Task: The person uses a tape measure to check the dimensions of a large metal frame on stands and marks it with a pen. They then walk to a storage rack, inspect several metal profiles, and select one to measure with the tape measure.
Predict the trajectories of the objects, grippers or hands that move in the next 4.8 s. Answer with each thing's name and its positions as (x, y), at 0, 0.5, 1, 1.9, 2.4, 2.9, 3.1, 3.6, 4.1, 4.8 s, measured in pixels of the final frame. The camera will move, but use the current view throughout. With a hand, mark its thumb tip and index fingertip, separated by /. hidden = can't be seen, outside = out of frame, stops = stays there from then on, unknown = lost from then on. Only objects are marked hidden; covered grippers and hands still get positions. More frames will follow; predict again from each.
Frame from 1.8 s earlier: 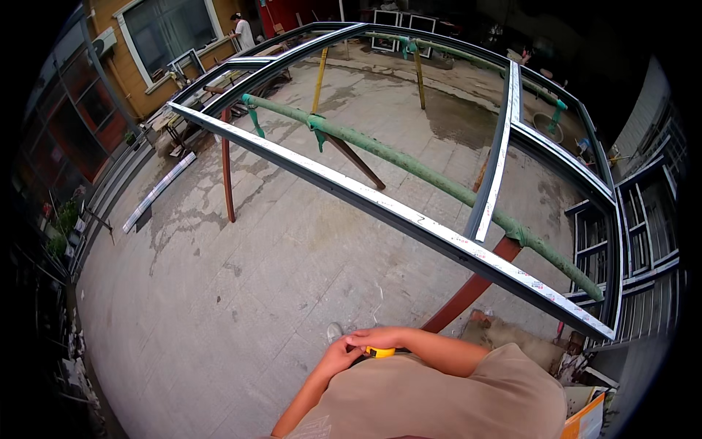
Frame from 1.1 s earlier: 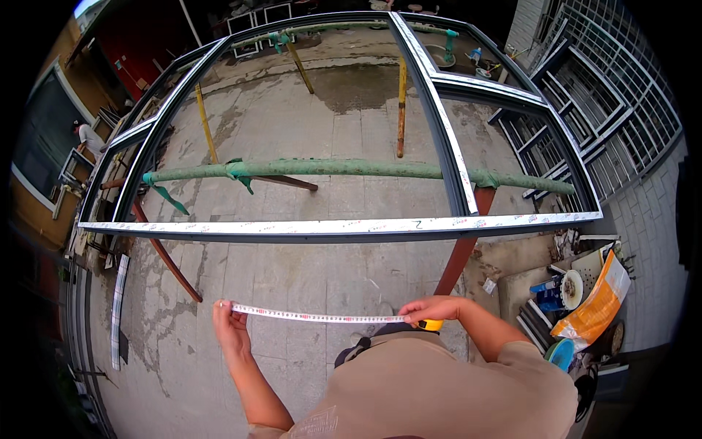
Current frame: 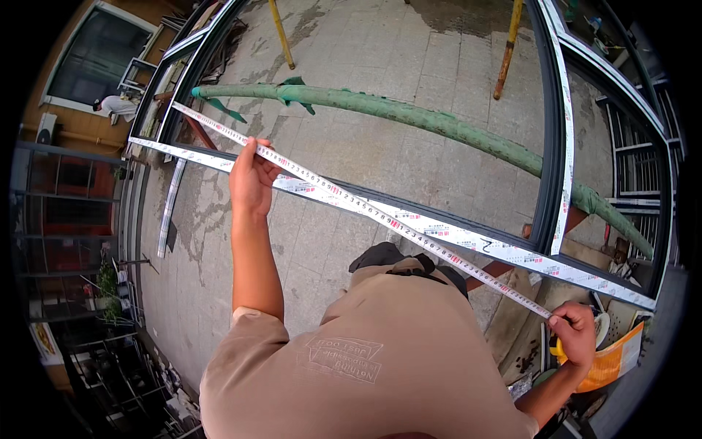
yellow tape measure: (559, 350) (584, 328) (574, 321) (584, 325) (583, 322) (594, 301) (587, 307) (577, 299) (570, 303) (565, 306)
left hand: (250, 141)/(265, 143) (209, 134)/(215, 135) (223, 143)/(226, 147) (226, 148)/(223, 153) (224, 150)/(221, 154) (210, 151)/(208, 158) (211, 143)/(210, 151) (209, 141)/(207, 149) stops
right hand: (553, 318)/(554, 322) (598, 300)/(596, 297) (586, 292)/(585, 293) (593, 286)/(593, 287) (592, 279)/(592, 283) (585, 277)/(592, 283) (581, 279)/(588, 287) (579, 270)/(586, 275) stops

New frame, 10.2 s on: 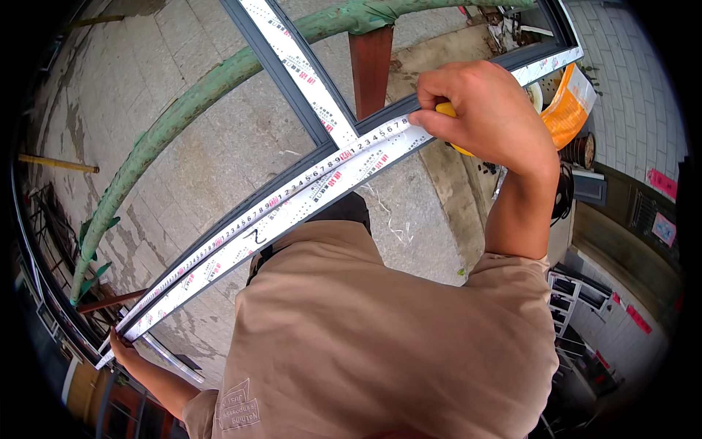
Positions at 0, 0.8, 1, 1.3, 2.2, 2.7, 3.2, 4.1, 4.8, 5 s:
yellow tape measure: (456, 140) (456, 141) (456, 139) (458, 139) (470, 134) (486, 159) (329, 309) (217, 342) (167, 356) (161, 361)
left hand: (108, 325)/(113, 331) (109, 325)/(113, 332) (108, 326)/(113, 331) (108, 324)/(114, 332) (110, 324)/(113, 327) (113, 327)/(119, 333) (145, 371)/(134, 358) (225, 368)/(219, 361) (259, 344)/(263, 337) (245, 346)/(250, 339)
right hand: (428, 118)/(444, 105) (428, 118)/(445, 107) (428, 118)/(445, 107) (429, 119)/(444, 107) (427, 117)/(446, 108) (448, 134)/(465, 125) (302, 275)/(315, 262) (208, 345)/(219, 342) (168, 362)/(172, 357) (162, 367)/(165, 362)

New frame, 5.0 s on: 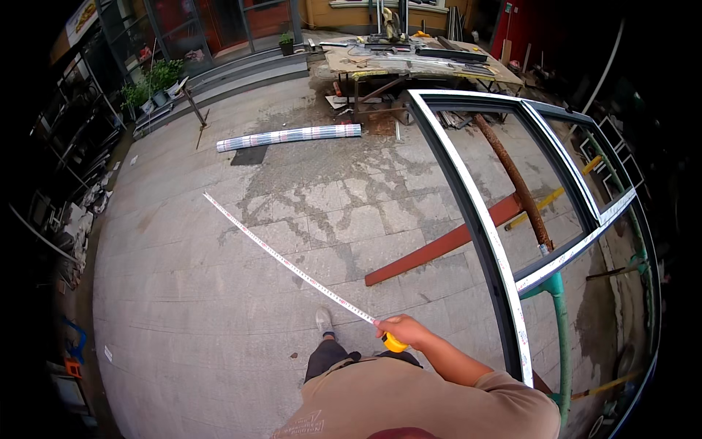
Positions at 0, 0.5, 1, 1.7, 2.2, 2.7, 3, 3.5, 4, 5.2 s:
yellow tape measure: (394, 342) (352, 246) (341, 160) (374, 110) (416, 102) (467, 95) (485, 97) (520, 101) (549, 104) (594, 138)
left hand: (308, 401)/(309, 402) (251, 256)/(252, 256) (271, 217)/(271, 224) (308, 108)/(309, 112) (351, 112)/(353, 116) (398, 102)/(400, 105) (442, 98)/(443, 102) (477, 97)/(476, 101) (507, 101)/(505, 105) (603, 151)/(602, 155)
right hand: (377, 323)/(380, 336) (342, 225)/(343, 241) (337, 146)/(335, 157) (379, 103)/(372, 107) (424, 98)/(417, 99) (476, 93)/(469, 93) (493, 97)/(487, 97) (526, 102)/(521, 101) (554, 106)/(550, 104) (599, 143)/(596, 141)

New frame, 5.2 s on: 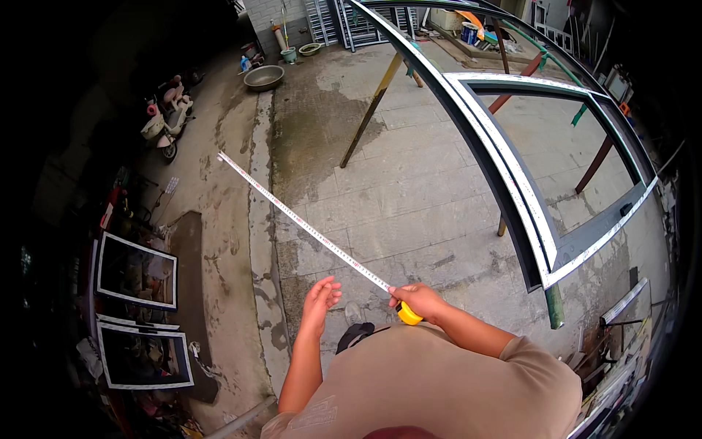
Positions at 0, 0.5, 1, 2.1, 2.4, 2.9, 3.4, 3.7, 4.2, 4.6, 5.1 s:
yellow tape measure: (408, 314) (387, 242) (428, 147) (448, 46) (448, 51) (448, 48) (448, 48) (458, 69) (450, 139) (448, 154) (440, 152)
left hand: (328, 286)/(333, 281) (344, 157)/(354, 165) (387, 52)/(390, 60) (385, 21)/(383, 23) (383, 23)/(380, 25) (383, 23)/(377, 22) (382, 22)/(376, 21) (375, 25)/(372, 25) stops
right hand: (390, 290)/(392, 306) (382, 215)/(379, 232) (431, 147)/(430, 155) (470, 101)/(471, 103) (470, 106)/(469, 108) (472, 103)/(469, 104) (474, 112)/(471, 112) (468, 103)/(472, 103) (457, 89)/(464, 92) (454, 83)/(460, 84) (453, 79)/(457, 78)

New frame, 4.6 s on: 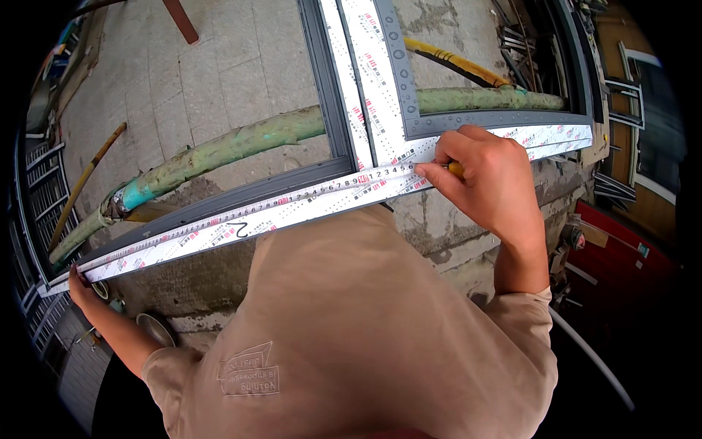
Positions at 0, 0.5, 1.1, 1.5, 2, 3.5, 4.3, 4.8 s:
yellow tape measure: (455, 169) (457, 184) (456, 192) (460, 190) (459, 188) (461, 178) (454, 197) (456, 179)
right hand: (431, 169)/(457, 165) (433, 175)/(453, 175) (430, 183)/(449, 186) (428, 184)/(448, 187) (436, 182)/(449, 189) (433, 173)/(453, 179) (429, 175)/(454, 179) (427, 178)/(447, 181)

